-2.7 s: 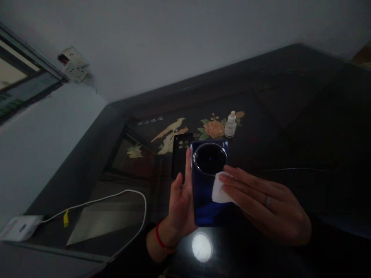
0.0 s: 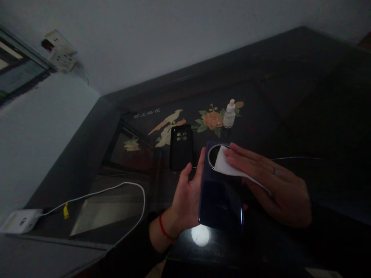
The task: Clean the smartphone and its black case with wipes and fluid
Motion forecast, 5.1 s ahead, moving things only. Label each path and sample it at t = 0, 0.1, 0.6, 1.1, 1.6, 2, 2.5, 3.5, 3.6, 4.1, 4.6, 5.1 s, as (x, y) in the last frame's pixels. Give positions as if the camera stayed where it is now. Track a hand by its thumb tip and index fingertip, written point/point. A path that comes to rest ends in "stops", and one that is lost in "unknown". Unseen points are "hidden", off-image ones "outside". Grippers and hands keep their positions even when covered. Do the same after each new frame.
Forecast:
dark blue smartphone: (222, 186) (223, 189) (222, 179) (221, 182) (218, 174) (213, 171) (208, 172) (217, 183) (220, 184) (213, 180) (224, 196) (210, 178)
white cleaning wipe: (226, 162) (216, 165) (208, 189) (213, 172) (209, 204) (211, 210) (215, 204) (236, 152) (232, 149) (215, 182) (218, 165) (218, 170)
left hand: (192, 162)/(208, 150) (194, 163)/(210, 153) (194, 161)/(208, 151) (194, 160)/(208, 149) (191, 158)/(204, 146) (188, 156)/(201, 145) (183, 156)/(195, 143) (191, 162)/(200, 148) (194, 166)/(203, 148) (185, 161)/(195, 147) (196, 175)/(214, 156) (183, 160)/(193, 145)
right hand: (246, 177)/(227, 159) (234, 179)/(215, 163) (226, 205)/(206, 190) (228, 195)/(210, 179) (227, 215)/(208, 202) (231, 217)/(211, 207) (234, 216)/(214, 203) (253, 171)/(234, 153) (252, 165)/(232, 148) (233, 197)/(216, 185) (240, 182)/(221, 169) (235, 187)/(217, 174)

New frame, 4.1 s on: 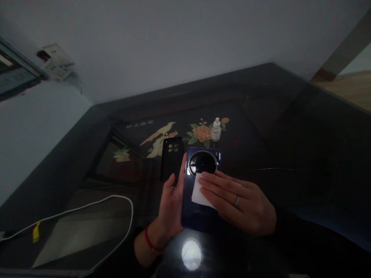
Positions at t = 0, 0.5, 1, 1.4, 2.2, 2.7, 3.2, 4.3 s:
dark blue smartphone: (201, 189) (210, 204) (198, 188) (210, 202) (210, 205) (198, 187) (203, 191) (209, 199)
white cleaning wipe: (202, 190) (203, 175) (204, 179) (206, 164) (203, 170) (202, 176) (222, 159) (212, 165)
left hand: (176, 171)/(186, 158) (185, 184)/(202, 167) (174, 170)/(183, 156) (187, 182)/(199, 166) (187, 179)/(203, 165) (174, 170)/(184, 156) (181, 174)/(189, 159) (189, 180)/(199, 162)
right hand: (216, 203)/(203, 193) (221, 190)/(205, 178) (218, 194)/(202, 182) (220, 177)/(205, 164) (217, 181)/(203, 171) (216, 190)/(201, 180) (236, 170)/(222, 154) (229, 177)/(212, 164)

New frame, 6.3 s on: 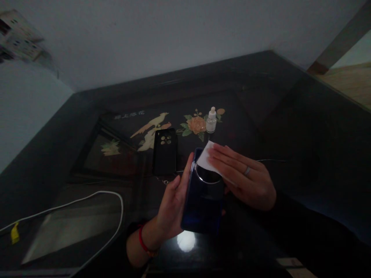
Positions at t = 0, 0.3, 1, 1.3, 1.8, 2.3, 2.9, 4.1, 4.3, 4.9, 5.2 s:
dark blue smartphone: (205, 192) (203, 192) (198, 188) (196, 186) (194, 186) (194, 191) (202, 193) (206, 199) (207, 196) (203, 195) (202, 193)
white cleaning wipe: (208, 158) (200, 168) (201, 166) (193, 185) (212, 160) (212, 165) (205, 164) (205, 168) (198, 185) (197, 180) (197, 179)
left hand: (181, 173)/(192, 159) (180, 172)/(192, 157) (174, 171)/(184, 155) (171, 169)/(179, 155) (171, 170)/(177, 155) (170, 176)/(178, 155) (184, 185)/(191, 159) (187, 185)/(194, 161) (188, 182)/(192, 161) (183, 179)/(189, 158) (180, 176)/(186, 156)
right hand: (217, 179)/(205, 167) (216, 183)/(201, 172) (219, 181)/(202, 171) (215, 192)/(198, 183) (227, 177)/(212, 167) (230, 179)/(214, 168) (222, 182)/(208, 169) (222, 187)/(206, 174) (217, 197)/(200, 187) (220, 190)/(203, 180) (218, 188)/(202, 178)

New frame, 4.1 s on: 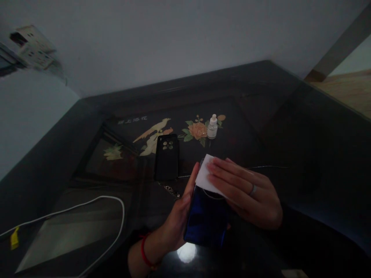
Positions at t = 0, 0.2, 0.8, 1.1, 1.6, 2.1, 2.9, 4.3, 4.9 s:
dark blue smartphone: (208, 205) (209, 203) (206, 201) (204, 198) (197, 190) (206, 200) (205, 196) (190, 186) (206, 161)
white cleaning wipe: (208, 175) (201, 191) (200, 186) (199, 185) (211, 166) (218, 158) (214, 166) (227, 150) (236, 154)
left hand: (190, 190)/(196, 166) (191, 188)/(194, 166) (186, 185)/(191, 163) (183, 182)/(188, 161) (179, 176)/(179, 158) (181, 181)/(190, 163) (180, 175)/(189, 160) (173, 174)/(168, 152) (193, 166)/(206, 144)
right hand: (225, 193)/(209, 180) (220, 203)/(203, 192) (222, 196)/(205, 186) (220, 194)/(205, 184) (221, 187)/(209, 176) (233, 172)/(220, 161) (227, 180)/(212, 168) (231, 161)/(221, 153) (202, 178)/(196, 168)

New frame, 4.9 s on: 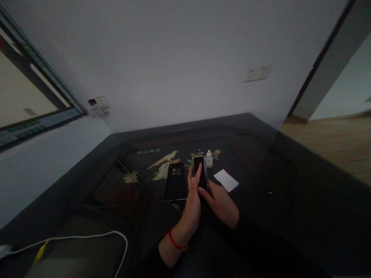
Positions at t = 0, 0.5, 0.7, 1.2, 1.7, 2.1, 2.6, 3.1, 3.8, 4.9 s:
dark blue smartphone: (201, 176) (205, 184) (203, 187) (204, 184) (200, 187) (200, 190) (191, 184) (190, 183) (207, 197) (211, 199)
black phone case: (175, 181) (175, 181) (176, 183) (192, 189) (195, 192) (200, 194) (192, 188) (191, 186) (208, 202) (212, 203)
left hand: (193, 177)/(200, 167) (169, 175)/(167, 170) (168, 179)/(169, 171) (193, 184)/(190, 176) (193, 186)/(186, 177) (197, 189)/(186, 175) (190, 182)/(184, 173) (187, 181)/(180, 172) (204, 195)/(199, 179) (210, 203)/(203, 180)
right hand: (198, 186)/(196, 182) (207, 179)/(206, 185) (205, 182)/(207, 189) (207, 181)/(208, 187) (205, 185)/(206, 189) (202, 189)/(210, 193) (199, 194)/(199, 194) (198, 196)/(201, 198) (213, 172)/(208, 171) (212, 175)/(211, 175)

